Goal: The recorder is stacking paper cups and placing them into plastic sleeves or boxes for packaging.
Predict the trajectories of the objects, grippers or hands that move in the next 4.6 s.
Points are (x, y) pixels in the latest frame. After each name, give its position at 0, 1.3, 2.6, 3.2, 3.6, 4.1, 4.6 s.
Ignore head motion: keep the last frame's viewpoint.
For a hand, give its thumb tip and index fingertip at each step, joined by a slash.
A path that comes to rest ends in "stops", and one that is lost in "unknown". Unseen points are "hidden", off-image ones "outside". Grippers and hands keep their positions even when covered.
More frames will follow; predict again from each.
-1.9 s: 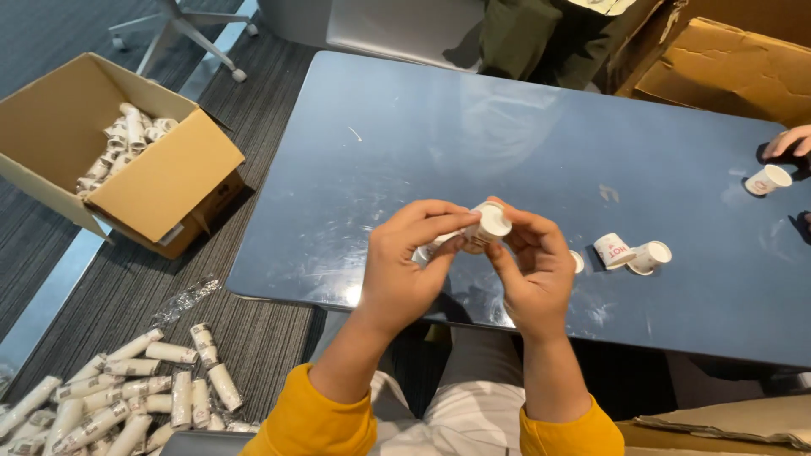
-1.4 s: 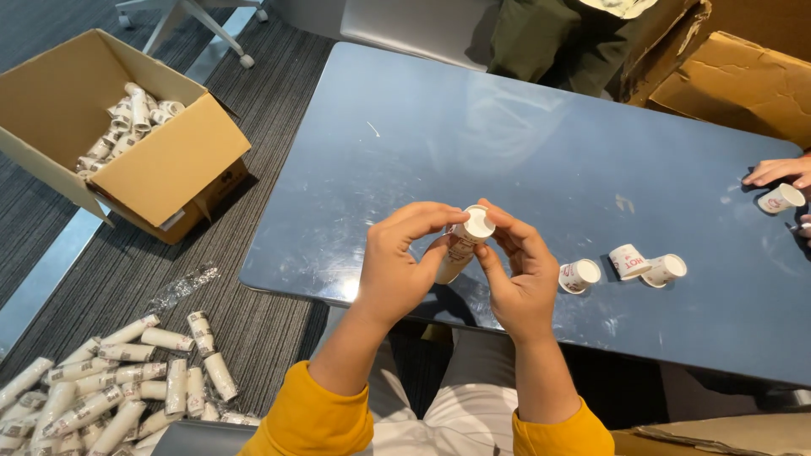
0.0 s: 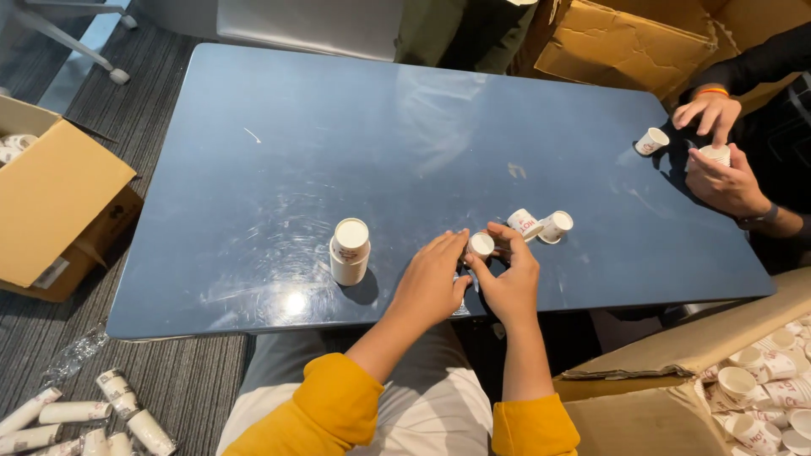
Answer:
white paper cup with red print: (479, 247) (346, 230) (353, 239) (350, 235) (350, 235) (350, 235) hidden
white paper cup with red print: (523, 224) (523, 224) (523, 224) (523, 224) (510, 226) (466, 245) (369, 221)
left hand: (465, 279)/(463, 230) (320, 244)/(338, 202) (349, 270)/(342, 216) (344, 271)/(323, 237) (479, 265)/(463, 224) (459, 255)/(461, 228) (345, 236)/(356, 197)
right hand: (472, 251)/(493, 225) (357, 245)/(359, 222) (369, 248)/(364, 232) (430, 241)/(436, 211) (501, 239)/(518, 215) (471, 266)/(482, 243) (388, 240)/(397, 202)

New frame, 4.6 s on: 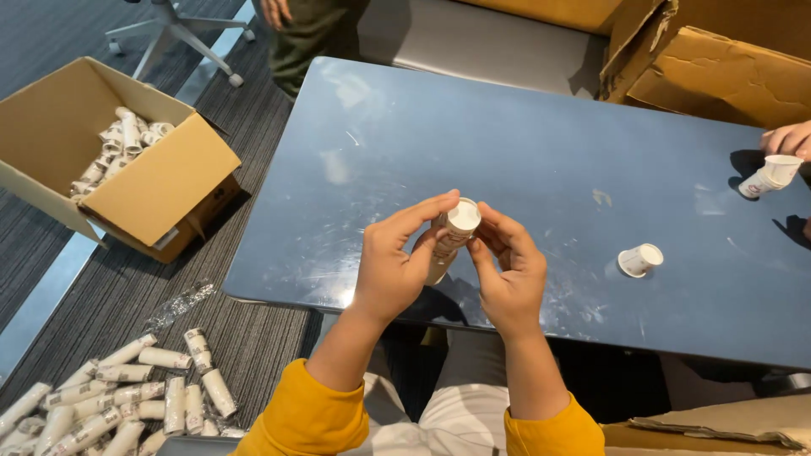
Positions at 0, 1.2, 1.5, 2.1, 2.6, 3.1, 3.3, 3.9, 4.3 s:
white paper cup with red print: (459, 222) (441, 235) (441, 235) (441, 235) (441, 235) hidden hidden hidden hidden
white paper cup with red print: (640, 260) (640, 260) (640, 260) (563, 264) (534, 258) (442, 227) (442, 234) (435, 242) (419, 233)
stack of white paper cups: (441, 256) (441, 256) (441, 256) (441, 256) (441, 256) (441, 256) (441, 256) (428, 261) (415, 253)
left hand: (435, 232)/(454, 197) (414, 246)/(428, 219) (476, 295)/(489, 286) (549, 286)/(555, 247) (506, 265)/(536, 237) (412, 234)/(433, 207) (411, 241)/(432, 214) (413, 256)/(426, 226) (419, 271)/(411, 220)
right hand: (470, 243)/(484, 208) (468, 262)/(485, 222) (626, 253)/(673, 232) (560, 275)/(573, 255) (544, 268)/(557, 237) (455, 239)/(462, 204) (452, 246)/(458, 213) (418, 282)/(445, 230) (414, 284)/(451, 212)

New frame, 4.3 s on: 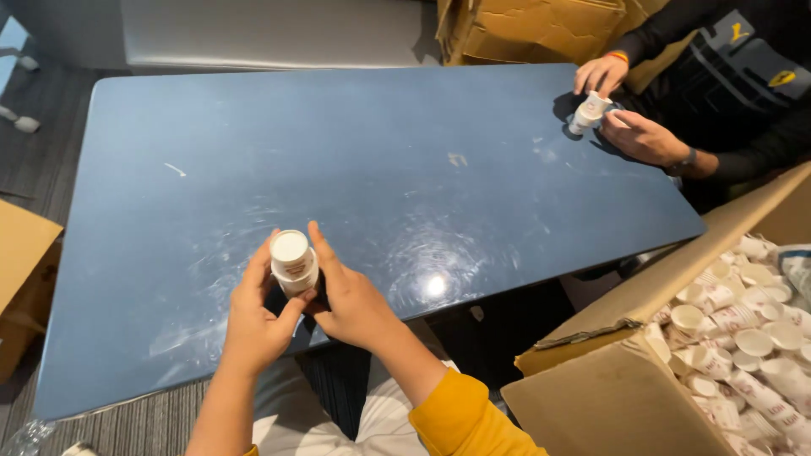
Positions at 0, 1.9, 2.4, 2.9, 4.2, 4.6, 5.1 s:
white paper cup with red print: (291, 252) hidden hidden hidden (326, 259) stops
stack of white paper cups: (297, 272) hidden hidden (223, 286) (325, 279) stops
clear plastic sleeve: hidden hidden hidden outside (338, 172) (314, 171) (307, 161)
right hand: (308, 304)/(318, 220) (712, 322)/(708, 312) outside outside (343, 168)/(334, 167) (343, 166)/(342, 157) (347, 171)/(351, 137)

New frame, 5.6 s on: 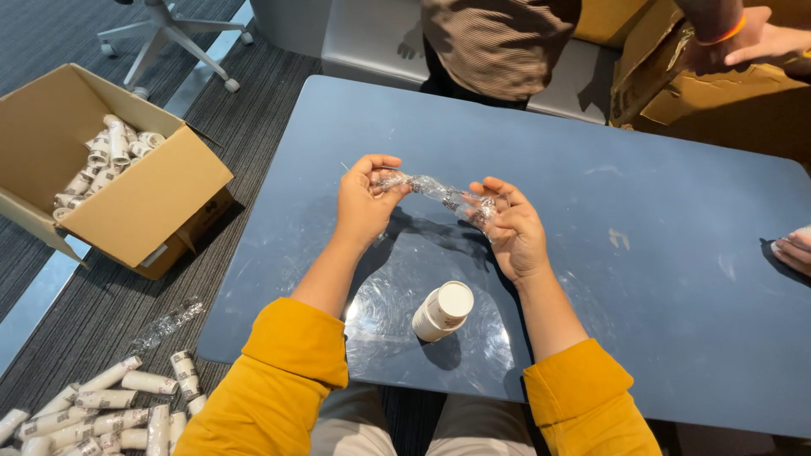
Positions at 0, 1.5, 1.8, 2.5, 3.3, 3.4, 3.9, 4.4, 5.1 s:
clear plastic sleeve: (437, 191) (438, 203) (437, 201) (430, 201) (437, 208) (438, 209) (443, 205) (440, 202) (419, 223)
left hand: (407, 185)/(401, 164) (381, 159)/(381, 162) (391, 177)/(386, 170) (372, 158)/(376, 171) (391, 182)/(382, 161) (391, 181)/(382, 157) (394, 183)/(385, 170) (378, 182)/(376, 170) (346, 197)/(348, 196)
right hand: (495, 215)/(487, 181) (471, 216)/(475, 199) (475, 211)/(477, 204) (470, 215)/(470, 199) (471, 217)/(486, 190) (472, 218)/(486, 185) (482, 211)/(497, 190) (484, 208)/(498, 186) (551, 272)/(557, 234)

